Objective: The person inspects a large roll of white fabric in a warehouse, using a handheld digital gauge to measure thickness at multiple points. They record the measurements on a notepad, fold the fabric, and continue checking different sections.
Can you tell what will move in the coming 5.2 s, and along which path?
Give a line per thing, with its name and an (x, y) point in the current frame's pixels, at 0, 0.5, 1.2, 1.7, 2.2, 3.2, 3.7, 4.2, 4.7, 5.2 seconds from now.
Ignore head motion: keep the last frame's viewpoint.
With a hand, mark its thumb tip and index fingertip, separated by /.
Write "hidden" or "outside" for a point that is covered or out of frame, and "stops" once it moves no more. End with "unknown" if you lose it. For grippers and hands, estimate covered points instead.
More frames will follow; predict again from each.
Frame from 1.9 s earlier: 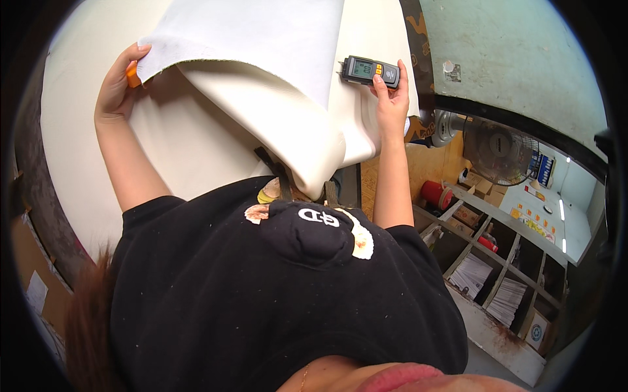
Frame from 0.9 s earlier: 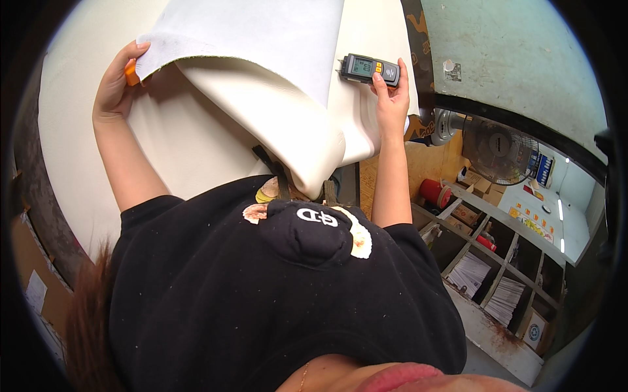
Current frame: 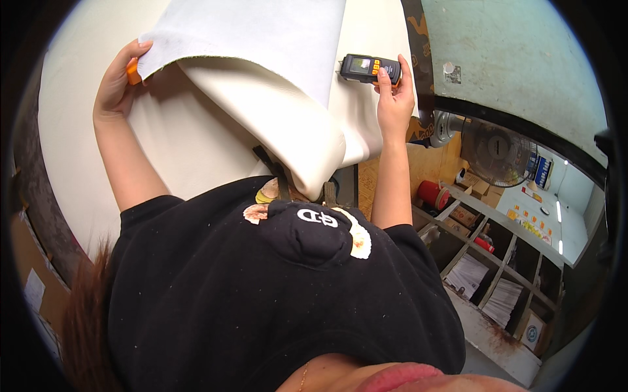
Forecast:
black and orange digital gauge: (371, 69) (402, 32) (402, 31) (399, 29) (364, 54) (467, 141) (428, 91) (155, 41) outside (117, 17)
orange gauge cap: (133, 73) (137, 72) (137, 76) (137, 76) (116, 67) (339, 98) (312, 170) (108, 284) (78, 236) hidden
large white leather sheet: (245, 55) (249, 43) (250, 44) (249, 48) (237, 61) (249, 75) outside stops
left hand: (145, 41)/(156, 44) (149, 42)/(165, 41) (150, 45)/(166, 44) (149, 46)/(167, 43) (121, 42)/(139, 32) (348, 77)/(350, 80) (325, 156)/(327, 157) (97, 278)/(95, 272) (70, 229)/(69, 221) (44, 208)/(47, 209)
right hand: (385, 70)/(397, 58) (412, 34)/(422, 35) (411, 31)/(420, 33) (409, 35)/(420, 33) (377, 62)/(363, 56) (469, 156)/(464, 132) (442, 109)/(434, 84) (162, 36)/(167, 23) outside (113, 21)/(126, 10)

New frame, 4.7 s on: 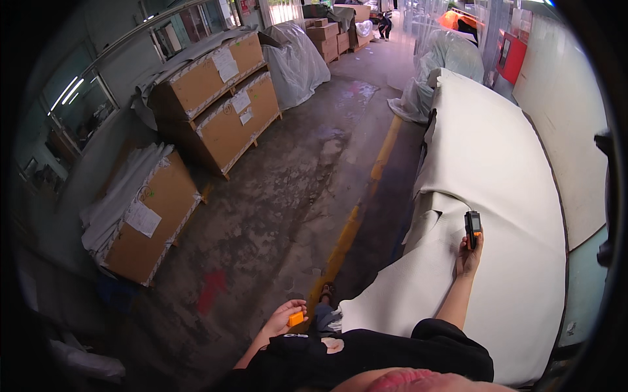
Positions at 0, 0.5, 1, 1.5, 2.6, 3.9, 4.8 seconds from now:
black and orange digital gauge: (474, 229) (471, 246) (455, 135) (467, 110) (454, 81) (455, 83) (492, 115)
orange gauge cap: (296, 318) hidden hidden hidden hidden hidden (454, 85)
large white leather sheet: (486, 196) (486, 196) (486, 196) (486, 196) (486, 196) (486, 196) (473, 109)
left hand: (296, 306)/(301, 302) (258, 251)/(258, 255) (307, 185)/(307, 188) (346, 137)/(346, 139) (382, 110)/(380, 113) (390, 100)/(388, 103) (458, 79)/(458, 85)
right hand: (481, 236)/(480, 226) (476, 251)/(471, 244) (458, 141)/(457, 137) (468, 113)/(467, 113) (451, 80)/(459, 82) (451, 82)/(459, 84) (489, 112)/(494, 118)

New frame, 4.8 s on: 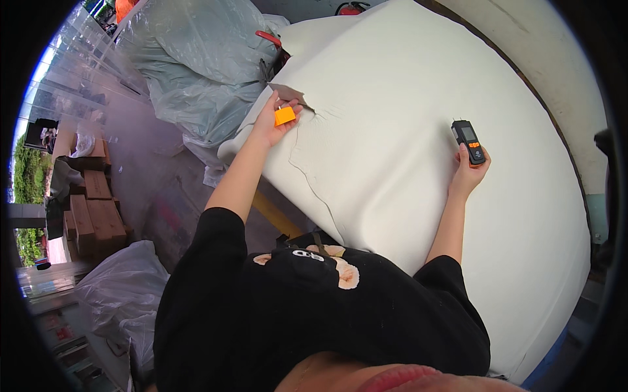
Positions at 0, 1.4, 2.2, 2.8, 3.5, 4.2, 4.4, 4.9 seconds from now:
black and orange digital gauge: (469, 142) hidden (432, 99) (424, 91) (416, 90) (342, 40) (343, 26) (359, 45)
orange gauge cap: (285, 116) (327, 137) (279, 121) hidden hidden hidden hidden hidden
large white leather sheet: (432, 176) (455, 100) stops
large white leather sheet: hidden (346, 159) (359, 132) (366, 135) (281, 57) (311, 103) (304, 90) (294, 78)
left hand: (275, 91)/(289, 99) (338, 128)/(344, 132) (288, 101)/(294, 112) (316, 97)/(319, 99) (237, 8)/(248, 6) (234, 55)/(241, 58) (227, 46)/(237, 44) (217, 40)/(225, 40)

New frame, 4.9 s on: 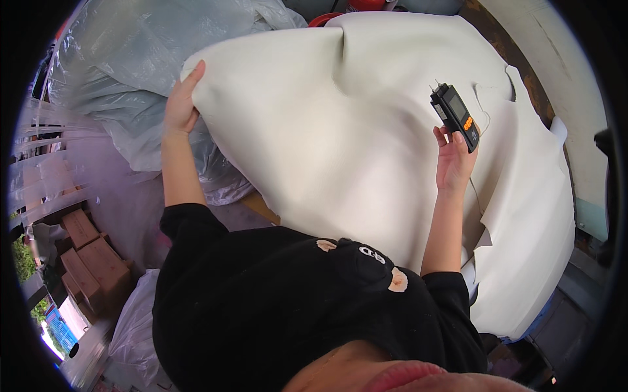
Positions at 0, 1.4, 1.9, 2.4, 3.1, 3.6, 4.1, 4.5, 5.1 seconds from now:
black and orange digital gauge: (456, 117) (396, 67) (395, 64) (399, 66) (397, 76) (395, 76) (393, 68) (391, 68) (379, 76)
large white leather sheet: (348, 132) (320, 126) (319, 120) (316, 116) (311, 118) (308, 119) (307, 121) (315, 127) (336, 134)
left hand: (200, 69)/(211, 63) (148, 101)/(166, 85) (151, 97)/(170, 82) (139, 102)/(155, 83) unknown
right hand: (455, 131)/(462, 117) (387, 74)/(412, 64) (385, 73)/(411, 63) (390, 76)/(415, 64) (387, 85)/(413, 76) (385, 85)/(410, 76) (381, 77)/(409, 68) (378, 76)/(407, 65) (369, 85)/(394, 73)

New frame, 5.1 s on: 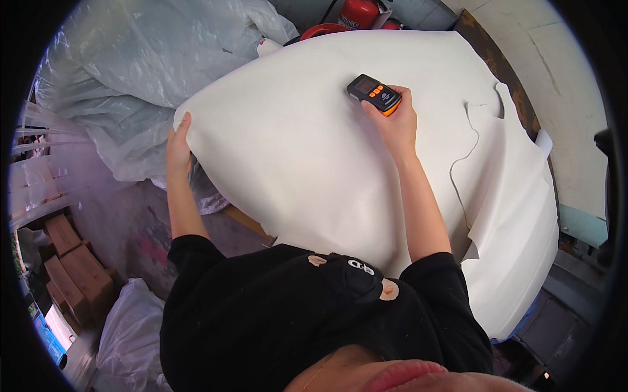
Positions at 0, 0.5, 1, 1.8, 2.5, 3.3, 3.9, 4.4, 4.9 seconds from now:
black and orange digital gauge: (375, 94) (372, 96) (370, 96) (367, 94) (369, 95) (444, 307) (452, 374) (461, 369) (428, 383)
orange gauge cap: hidden hidden (210, 162) (212, 161) (211, 163) (436, 270) (466, 371) (473, 366) (437, 383)
large white leather sheet: (324, 147) (330, 148) (333, 150) (333, 151) (333, 152) (345, 114) (345, 114) (345, 114) hidden
left hand: (186, 114)/(195, 110) (201, 122)/(208, 121) (210, 127)/(215, 125) (212, 127)/(217, 125) (210, 133)/(215, 134) (434, 246)/(456, 234) (471, 364)/(475, 355) (488, 363)/(487, 357) (499, 351)/(497, 349)
right hand: (365, 103)/(390, 91) (362, 105)/(387, 93) (361, 106)/(384, 92) (360, 105)/(381, 89) (358, 104)/(383, 89) (425, 309)/(453, 293) (444, 371)/(450, 367) (454, 370)/(456, 365) (421, 385)/(424, 378)

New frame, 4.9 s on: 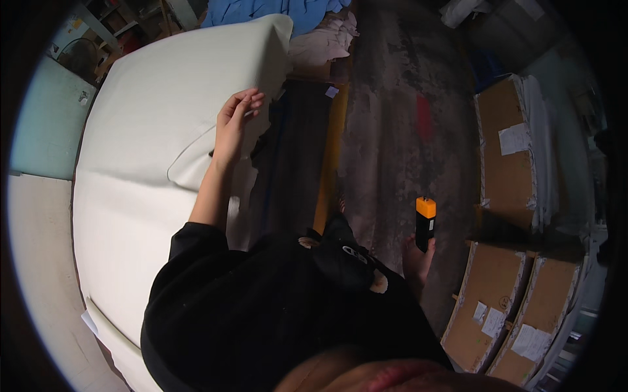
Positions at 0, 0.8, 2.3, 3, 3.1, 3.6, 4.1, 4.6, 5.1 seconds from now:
black and orange digital gauge: (425, 229) (341, 17) (166, 94) (161, 101) (161, 101) hidden hidden hidden hidden
orange gauge cap: (426, 207) (326, 5) hidden (155, 102) (155, 102) hidden hidden hidden hidden
large white leather sheet: (157, 157) (157, 157) (157, 157) (157, 157) (157, 157) (123, 115) (138, 108) (90, 41) (90, 41)
large white leather sheet: hidden hidden hidden hidden hidden hidden hidden (113, 111) (132, 142)
left hand: (245, 98)/(255, 93) (187, 60)/(169, 72) (126, 69)/(114, 84) (126, 67)/(115, 82) (128, 69)/(116, 83) (123, 61)/(113, 83) (152, 87)/(149, 104) (121, 92)/(130, 103) (169, 98)/(183, 103)
right hand: (434, 236)/(419, 227) (350, 19)/(341, 28) (173, 96)/(182, 96) (178, 99)/(180, 102) (173, 90)/(175, 94) (131, 58)/(132, 62) (121, 71)/(124, 76) (131, 85)/(131, 94) (126, 90)/(120, 95)

